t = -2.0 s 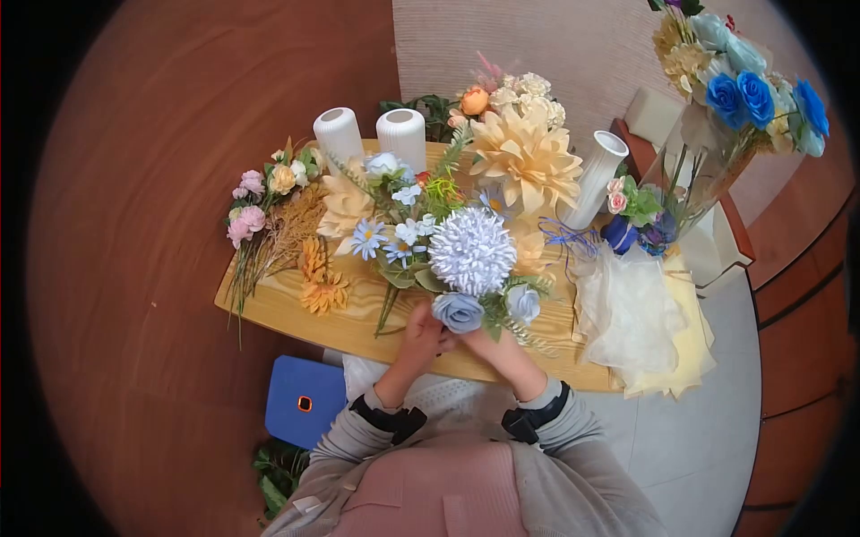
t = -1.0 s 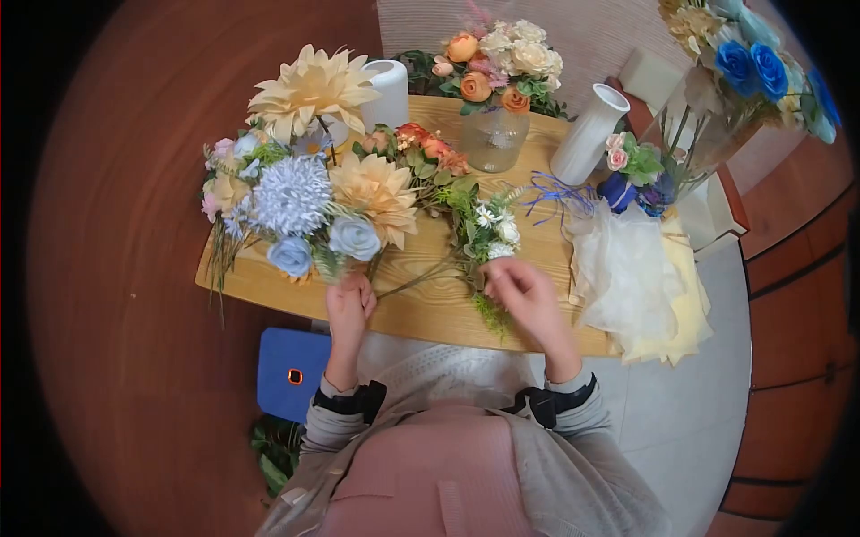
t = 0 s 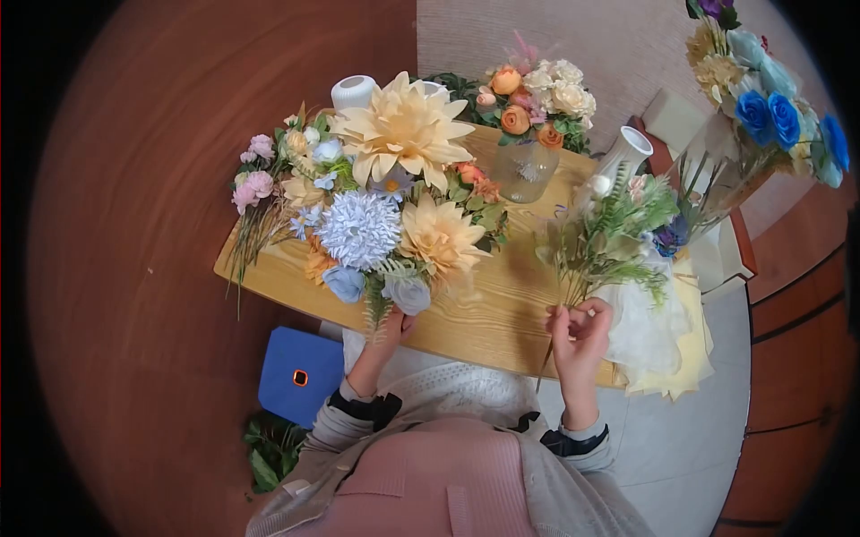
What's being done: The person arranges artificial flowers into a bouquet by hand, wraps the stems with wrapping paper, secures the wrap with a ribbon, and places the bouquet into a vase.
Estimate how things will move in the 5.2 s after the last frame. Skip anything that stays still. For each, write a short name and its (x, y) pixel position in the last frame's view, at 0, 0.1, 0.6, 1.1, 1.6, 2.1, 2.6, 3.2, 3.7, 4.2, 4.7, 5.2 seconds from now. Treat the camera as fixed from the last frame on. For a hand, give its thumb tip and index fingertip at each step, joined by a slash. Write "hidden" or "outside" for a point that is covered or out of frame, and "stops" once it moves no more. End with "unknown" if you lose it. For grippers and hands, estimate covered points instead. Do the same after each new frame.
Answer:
blue artificial flower bunch: (352, 228) (355, 228) (427, 247) (436, 269) (498, 313) (489, 328) (523, 285) (509, 279) (471, 273) (452, 267) (484, 269) (617, 293)
peach dahlia stem: (410, 168) (412, 165) (512, 201) (513, 230) (593, 297) (596, 326) (585, 248) (532, 227) (461, 211) (449, 197) (493, 246) (636, 339)
white flower and fern bunch: (607, 231) (619, 229) (589, 237) (584, 250) (506, 217) (510, 224) (493, 199) (437, 221) (381, 240) (385, 209) (410, 236) (586, 242)
left hand: (399, 294)/(404, 310) (408, 301)/(410, 318) (429, 309)/(433, 300) (451, 327)/(456, 315) (451, 326)/(454, 311) (414, 343)/(429, 318) (441, 313)/(445, 294) (409, 296)/(432, 292) (395, 316)/(403, 300) (417, 327)/(432, 307) (445, 337)/(446, 318) (492, 338)/(499, 307)
right hand: (558, 310)/(573, 306) (565, 298)/(584, 291) (492, 303)/(498, 287) (458, 281)/(466, 263) (485, 312)/(493, 293) (494, 335)/(500, 317) (474, 329)/(478, 309) (464, 325)/(463, 310) (457, 336)/(452, 322) (451, 323)/(441, 304) (460, 331)/(450, 317) (519, 313)/(512, 312)

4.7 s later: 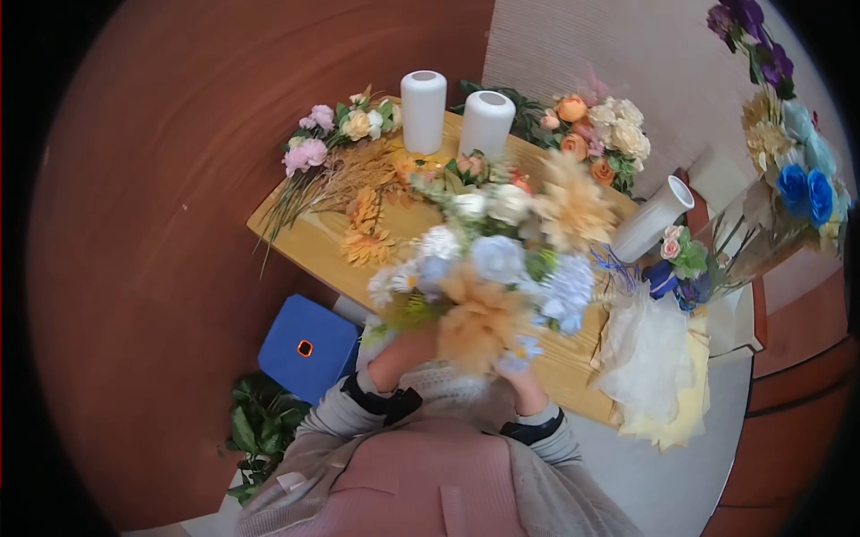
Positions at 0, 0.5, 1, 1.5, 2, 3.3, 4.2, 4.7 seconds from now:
blue artificial flower bunch: (517, 282) (641, 331) (632, 314) (611, 314) (569, 318) (535, 271) (349, 161) (271, 225)
peach dahlia stem: (531, 262) (646, 375) (642, 356) (584, 333) (578, 298) (615, 266) (336, 196) (325, 177)
white flower and fern bunch: (454, 235) (607, 271) (593, 256) (568, 244) (560, 228) (579, 204) (556, 198) (457, 136)
left hand: (465, 338)/(470, 321) (512, 348)/(524, 321) (503, 349)/(508, 335) (498, 340)/(502, 335) (478, 349)/(478, 350) (499, 341)/(505, 325) (404, 287)/(410, 289) (349, 271)/(355, 271)
right hand: (482, 335)/(476, 320) (543, 329)/(536, 327) (540, 327)/(540, 318) (515, 372)/(524, 360) (503, 359)/(510, 341) (496, 338)/(498, 322) (519, 284)/(511, 282) (437, 212)/(430, 210)

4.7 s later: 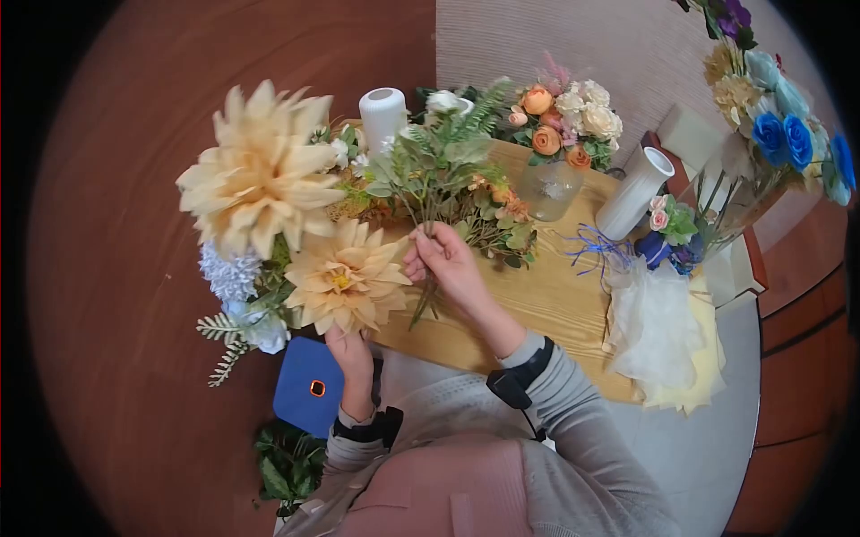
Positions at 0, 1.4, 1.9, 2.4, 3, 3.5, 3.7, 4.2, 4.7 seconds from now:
blue artificial flower bunch: (258, 282) (302, 176) (389, 199) stops
peach dahlia stem: (302, 222) (534, 189) (559, 213) (579, 219) (573, 221) stops
white flower and fern bunch: (430, 158) (363, 225) stops
pale yellow rose stem: (321, 159) (321, 159) (321, 159) (321, 159) (321, 159) (332, 159) (300, 139) (268, 112) (252, 119)
white rose stem: (340, 151) (340, 151) (340, 151) (340, 151) (340, 151) (353, 149) (326, 129) (290, 96) (307, 98)
left hand: (347, 312)/(353, 311) (328, 271)/(327, 261) (379, 268)/(373, 269) (312, 254)/(311, 252) (264, 231)/(259, 235) (282, 226)/(281, 227) (278, 220)/(286, 228) (290, 212)/(299, 221) (276, 222)/(287, 229)
right hand: (423, 237)/(415, 236) (477, 287)/(472, 280) (493, 300)/(489, 294) (506, 302)/(503, 295) stops

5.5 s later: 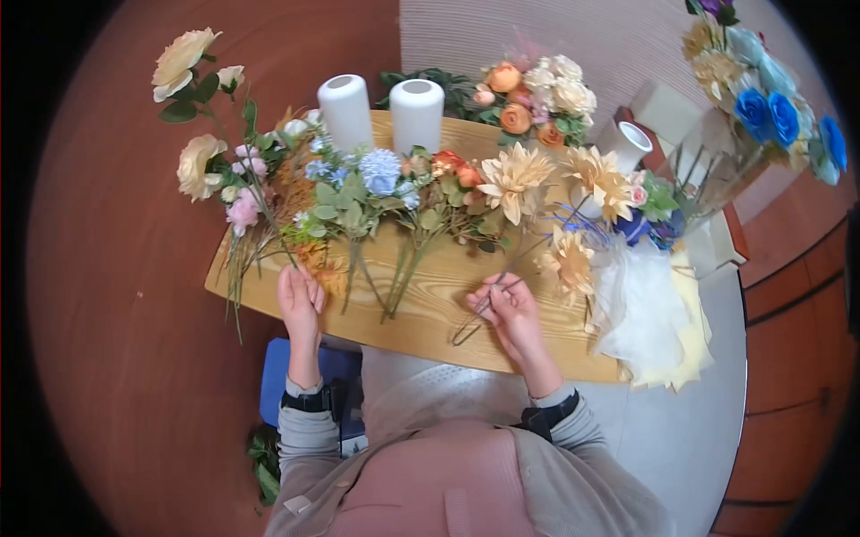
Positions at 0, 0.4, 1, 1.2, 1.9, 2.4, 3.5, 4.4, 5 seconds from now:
blue artificial flower bunch: (353, 191) (353, 191) (353, 191) (353, 190) (386, 238) (435, 258) (463, 380) (448, 381) (521, 360)
peach dahlia stem: (558, 212) (537, 253) (578, 309) stops
white flower and fern bunch: (332, 217) (332, 217) (332, 217) (328, 218) (389, 165) (550, 256) (543, 359) (538, 350) (574, 327)
pale yellow rose stem: (215, 134) (348, 133) (573, 230) (577, 232) (539, 238) hidden (554, 294) stops
left hand: (296, 268)/(306, 275) (354, 299)/(362, 297) (356, 261)/(339, 258) (370, 250)/(351, 257) (389, 292)/(398, 287) (440, 339)/(449, 312) (469, 387)/(476, 369) (442, 409)/(454, 393) (501, 402)/(510, 395)
right hand: (496, 289)/(489, 282) (494, 314)/(494, 318) (488, 293)/(488, 294) (493, 288)/(493, 289) (505, 286)/(519, 294) (476, 342)/(471, 320) (520, 430)/(515, 416) (523, 405)/(517, 394) (541, 388)/(534, 381)

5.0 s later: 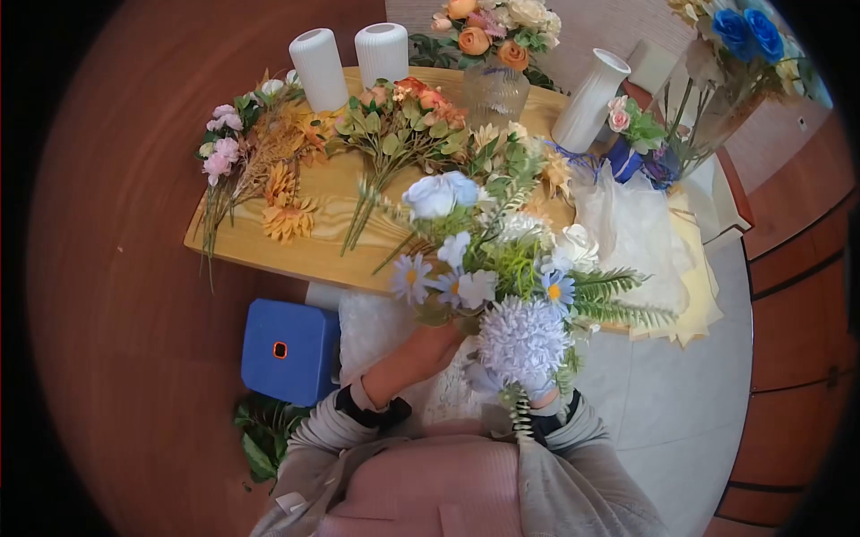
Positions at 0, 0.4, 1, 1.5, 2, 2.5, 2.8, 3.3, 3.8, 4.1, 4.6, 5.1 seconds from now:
blue artificial flower bunch: (490, 289) (590, 278) (610, 255) (603, 237) (506, 233) (440, 223) (448, 224) (479, 219) (497, 252) (546, 275) (526, 284) (533, 292)
white flower and fern bunch: (551, 248) (651, 270) (673, 249) (675, 254) (604, 274) (536, 320) (476, 331) (427, 307) (433, 312) (469, 287) (438, 282) (443, 289)
pale yellow rose stem: (508, 164) (508, 164) (422, 83) (378, 107) (412, 111) (443, 116) (460, 120) (479, 134) (547, 181) (590, 191) (551, 185) (567, 198)
small cream flower stem: (207, 150) (207, 150) (207, 150) (207, 150) (207, 150) (207, 150) (207, 150) (207, 150) (207, 150) (207, 150) (206, 156) (167, 159)
left hand: (467, 339)/(477, 330) (424, 227)/(421, 217) (399, 209)/(408, 210) (396, 249)/(402, 242) unknown
right hand: (517, 325)/(509, 317) (534, 300)/(525, 293) (570, 289)/(553, 279) (526, 272)/(525, 248) (475, 349)/(473, 318) (442, 308)/(440, 294) (446, 305)/(444, 291) (438, 296)/(437, 281) (432, 283)/(429, 265) (336, 298)/(329, 281) (313, 282)/(305, 263) (311, 279)/(304, 258)

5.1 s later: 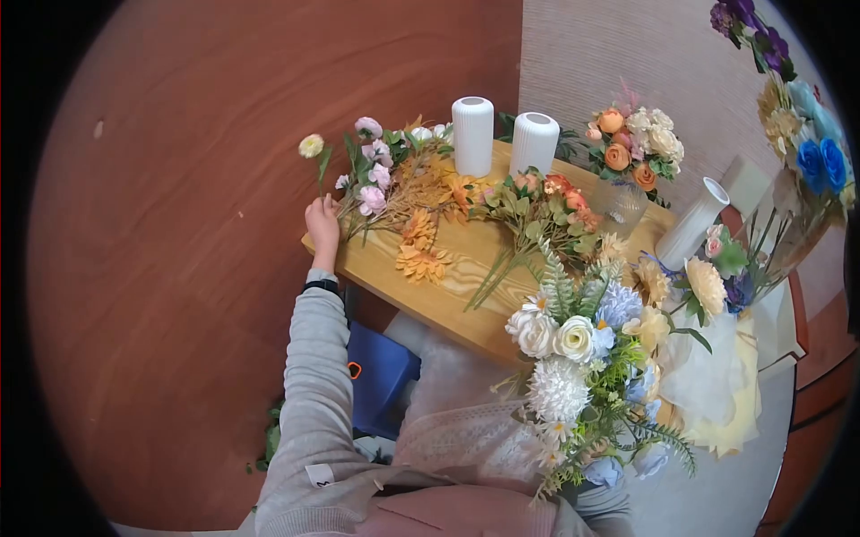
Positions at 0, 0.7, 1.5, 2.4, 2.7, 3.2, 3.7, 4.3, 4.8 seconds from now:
blue artificial flower bunch: (625, 380) (654, 380) (640, 321) (631, 313) (616, 307) (601, 306) (599, 315) (558, 305) (560, 279)
white flower and fern bunch: (556, 362) (589, 339) (588, 283) (561, 263) (549, 261) (547, 257) (555, 254) (542, 248) (563, 231)
pale yellow rose stem: (676, 311) (704, 315) (688, 276) (682, 288) (682, 285) (678, 311) (679, 311) (634, 317) (636, 313)
small cream flower stem: (316, 158) (482, 190) (433, 304) (597, 267) (592, 266) (559, 263) (567, 256) (532, 250) (563, 227)
left hand: (329, 196)/(331, 205) (496, 260)/(513, 256) (528, 334)/(529, 317) (582, 352)/(580, 343) (580, 350)/(578, 335) (568, 350)/(568, 320) (569, 369)/(566, 320) (538, 379)/(534, 340) (533, 355)/(527, 336)
right hand: (447, 321)/(446, 302) (550, 348)/(557, 328) (558, 348)/(567, 329) (588, 341)/(556, 332) (570, 343)/(553, 341) (545, 344)/(541, 334) (539, 358)/(541, 343) (531, 365)/(538, 347) (530, 362)/(530, 336)

